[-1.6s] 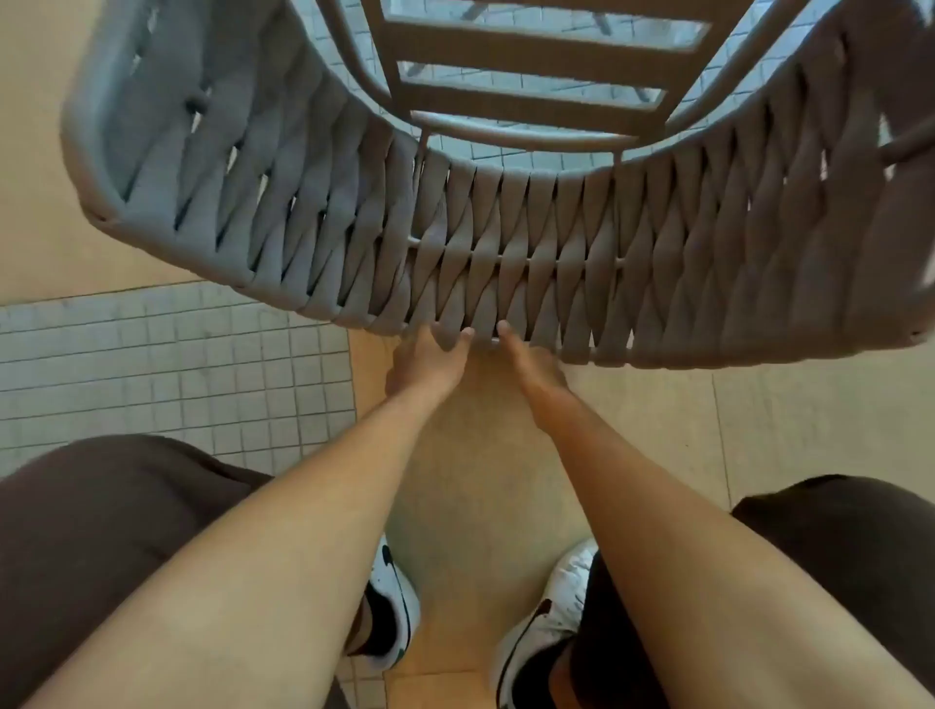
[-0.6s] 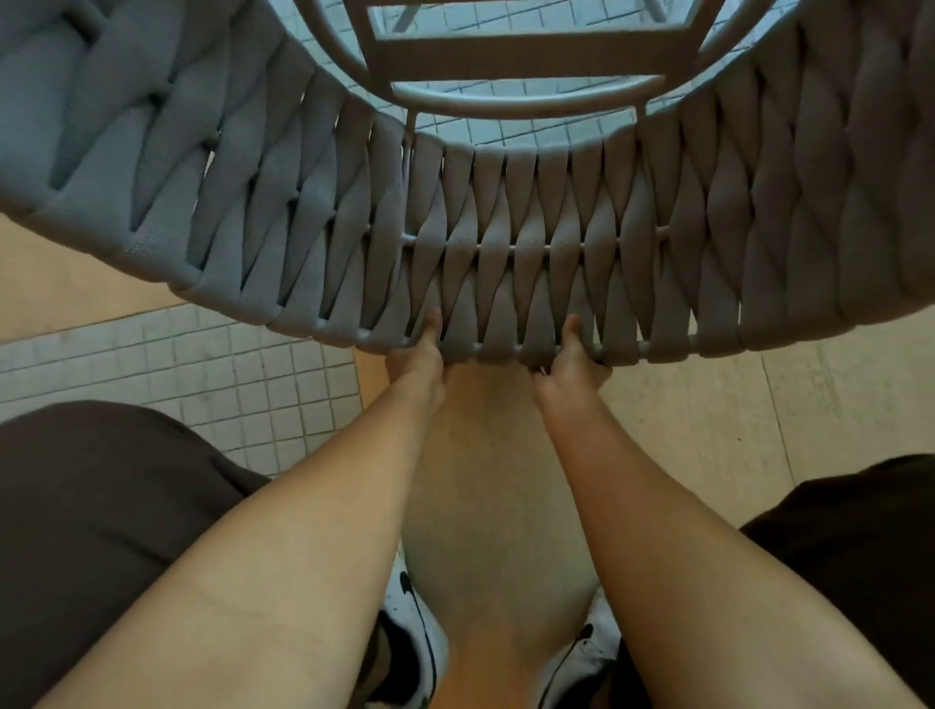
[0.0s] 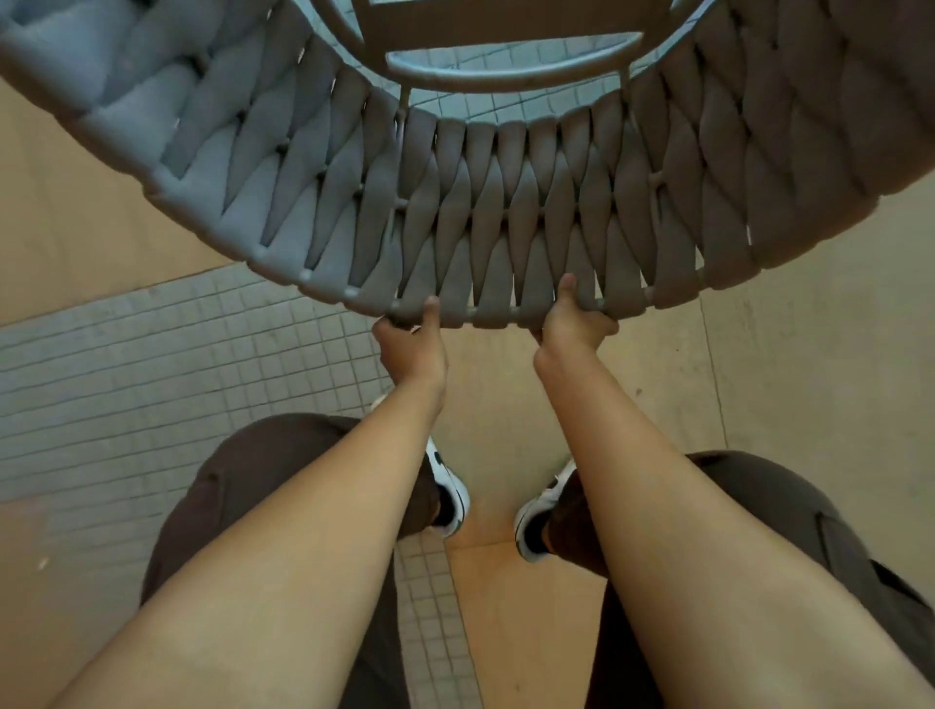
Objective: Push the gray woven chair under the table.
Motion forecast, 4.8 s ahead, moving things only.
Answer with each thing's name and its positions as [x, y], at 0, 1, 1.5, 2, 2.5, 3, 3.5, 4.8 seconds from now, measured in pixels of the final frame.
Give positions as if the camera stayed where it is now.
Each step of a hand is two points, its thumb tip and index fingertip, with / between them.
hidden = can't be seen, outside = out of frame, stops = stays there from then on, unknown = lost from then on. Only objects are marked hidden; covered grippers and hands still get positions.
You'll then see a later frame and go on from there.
gray woven chair with slatted seat: [504, 132] [522, 13] outside outside outside outside outside outside
left hand: [434, 299]/[410, 311] [359, 234]/[401, 150] outside outside outside outside outside outside
right hand: [561, 275]/[588, 306] [574, 203]/[623, 259] outside outside outside outside outside outside

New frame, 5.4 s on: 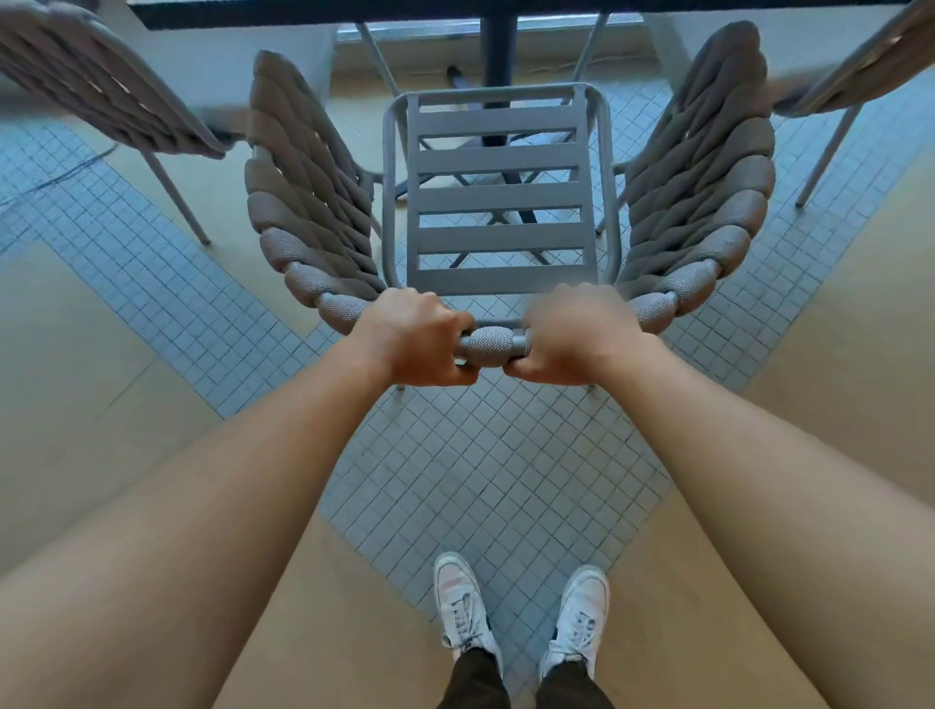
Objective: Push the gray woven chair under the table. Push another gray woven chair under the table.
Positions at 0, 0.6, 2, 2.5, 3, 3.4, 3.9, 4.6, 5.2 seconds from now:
gray woven chair with slatted seat: [500, 231] [499, 226] [606, 218] stops
left hand: [478, 361]/[465, 331] [472, 366]/[449, 343] outside outside outside outside outside outside outside
right hand: [504, 359]/[541, 341] [492, 367]/[545, 346] outside outside outside outside outside outside outside

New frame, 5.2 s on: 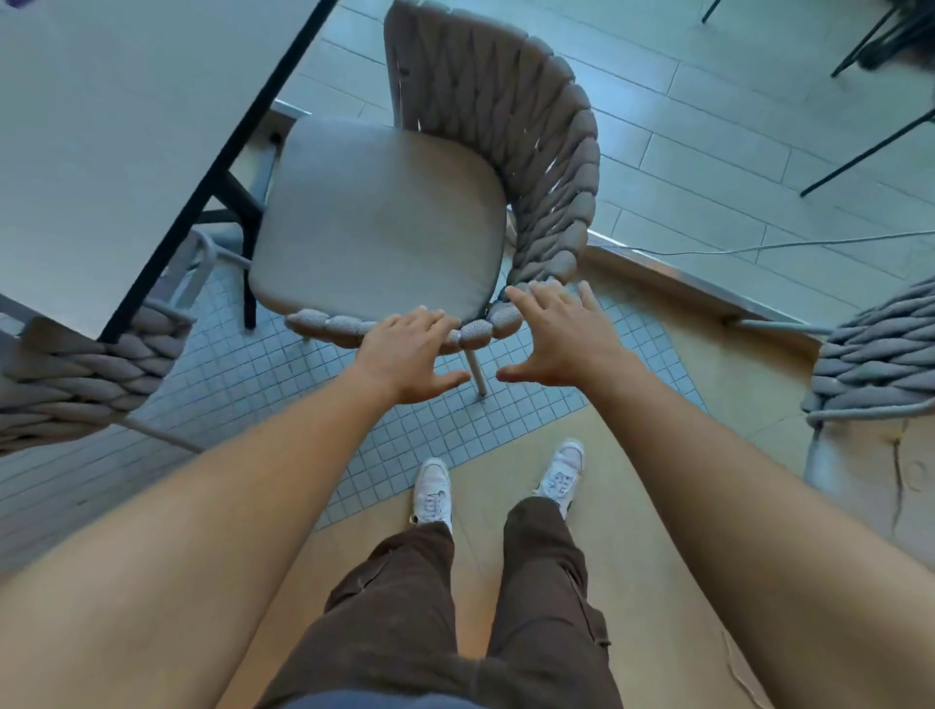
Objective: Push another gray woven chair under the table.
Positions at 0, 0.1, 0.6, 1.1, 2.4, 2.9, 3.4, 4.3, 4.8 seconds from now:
gray woven chair with cushion: [424, 212] [424, 212] [412, 226] [418, 234] [409, 252] [422, 246] [401, 233] [371, 218] [371, 216]
left hand: [468, 371]/[453, 317] [476, 364]/[460, 312] [503, 343]/[475, 318] [502, 344]/[468, 333] [556, 328]/[516, 315] [559, 331]/[528, 313] [520, 317]/[494, 299] [496, 275]/[460, 280] [456, 269]/[420, 323]
right hand: [495, 369]/[509, 284] [502, 368]/[506, 278] [541, 336]/[502, 282] [526, 326]/[527, 307] [573, 263]/[570, 245] [591, 270]/[586, 246] [554, 264]/[542, 236] [520, 241]/[508, 214] [510, 162]/[531, 152]

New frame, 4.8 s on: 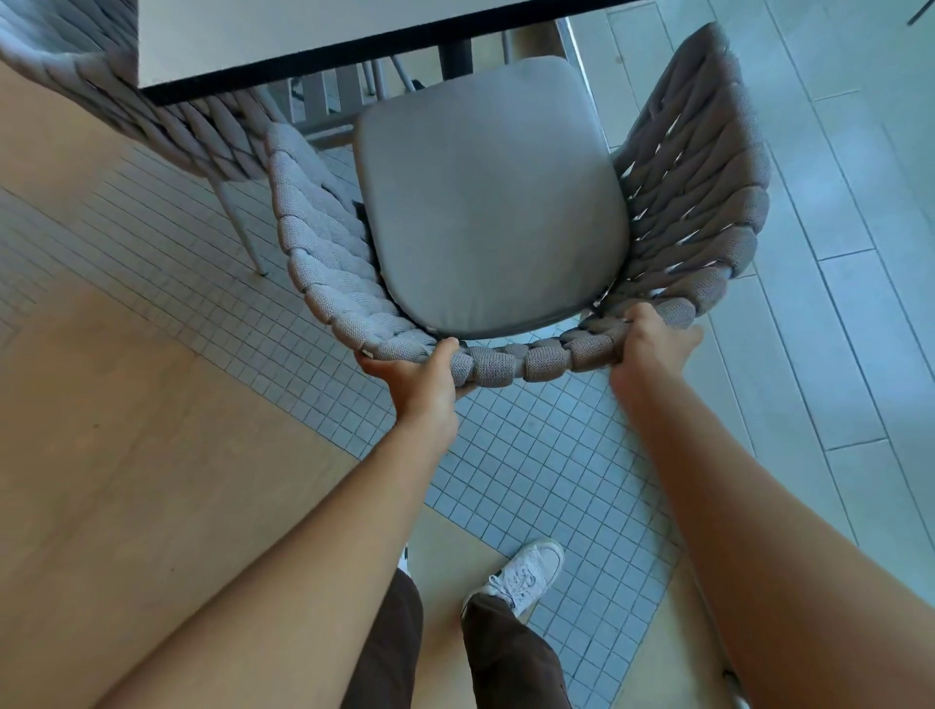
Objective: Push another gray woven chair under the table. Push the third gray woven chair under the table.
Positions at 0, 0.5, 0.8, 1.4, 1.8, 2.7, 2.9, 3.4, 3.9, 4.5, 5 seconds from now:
gray woven chair with cushion: [504, 222] [502, 227] [492, 239] stops
left hand: [456, 338]/[384, 344] [439, 341]/[379, 347] [405, 386]/[352, 354] [249, 463]/[213, 386] outside outside outside outside outside outside outside
right hand: [631, 304]/[677, 320] [631, 318]/[694, 317] [533, 390]/[559, 320] [291, 454]/[334, 366] [25, 469]/[111, 360] outside outside outside outside outside outside

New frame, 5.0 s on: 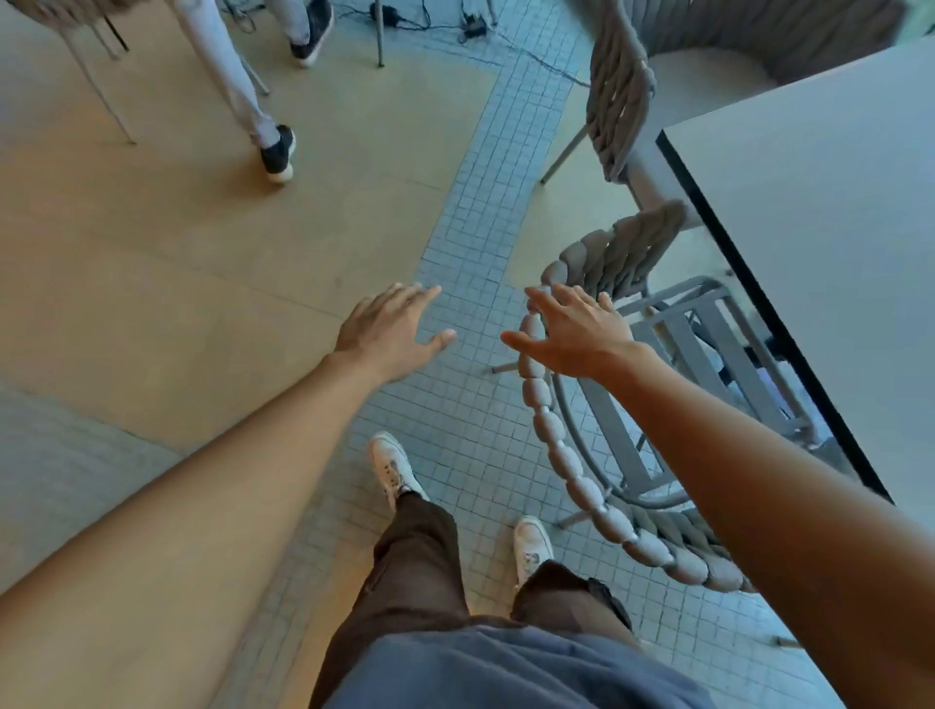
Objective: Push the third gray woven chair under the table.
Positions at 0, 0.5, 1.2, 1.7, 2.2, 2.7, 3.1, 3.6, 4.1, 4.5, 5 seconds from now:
gray woven chair with cushion: [687, 80] [687, 80] [687, 80] [687, 80] [687, 80] [687, 80] [712, 24] [708, 36] [701, 29] [702, 31] [715, 50]
left hand: [452, 328]/[431, 280] [397, 231]/[403, 190] [493, 110]/[506, 82] [544, 46]/[561, 26] outside outside outside/[626, 8] outside/[614, 7] outside/[612, 0] outside outside
right hand: [504, 332]/[530, 286] [462, 245]/[508, 226] [532, 123]/[577, 123] [559, 56]/[603, 64] outside/[606, 18] outside/[647, 4] outside/[643, 27] [602, 7]/[614, 35] outside/[602, 25] outside/[608, 5] outside/[624, 26]

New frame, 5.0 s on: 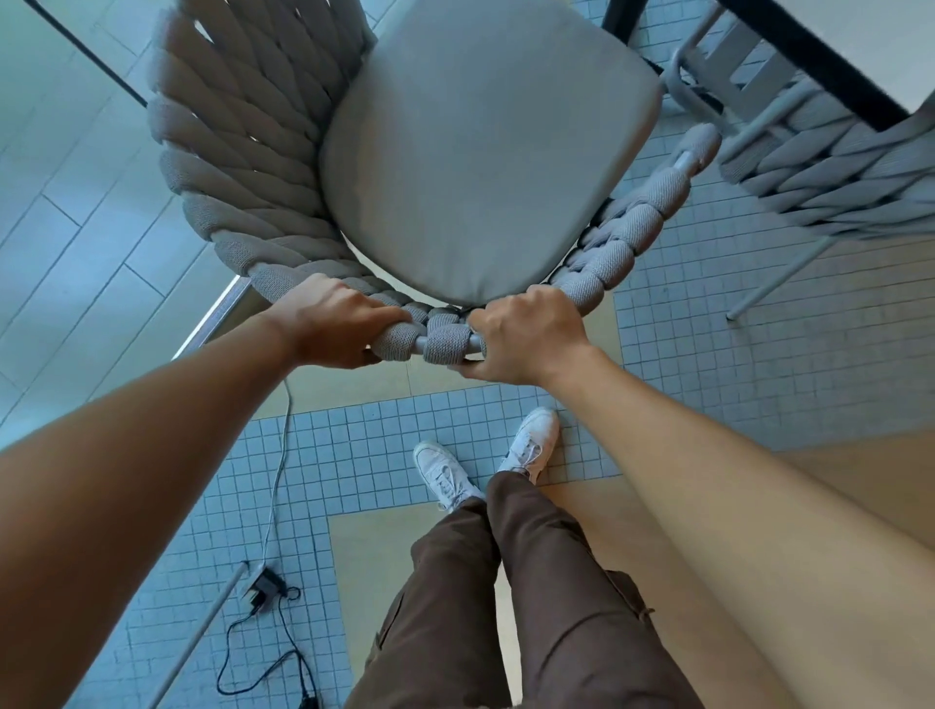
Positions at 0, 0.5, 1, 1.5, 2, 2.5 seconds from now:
gray woven chair with cushion: [456, 168] [455, 158] [463, 168] [479, 155] [490, 142] [489, 147]
left hand: [389, 347]/[413, 313] [369, 356]/[400, 306] [294, 309]/[305, 280] [312, 274]/[328, 246] [332, 268]/[348, 239] [323, 305]/[353, 250]
right hand: [452, 361]/[488, 329] [410, 365]/[449, 311] [314, 333]/[374, 323] [327, 305]/[384, 305] [348, 293]/[401, 294] [334, 287]/[407, 289]

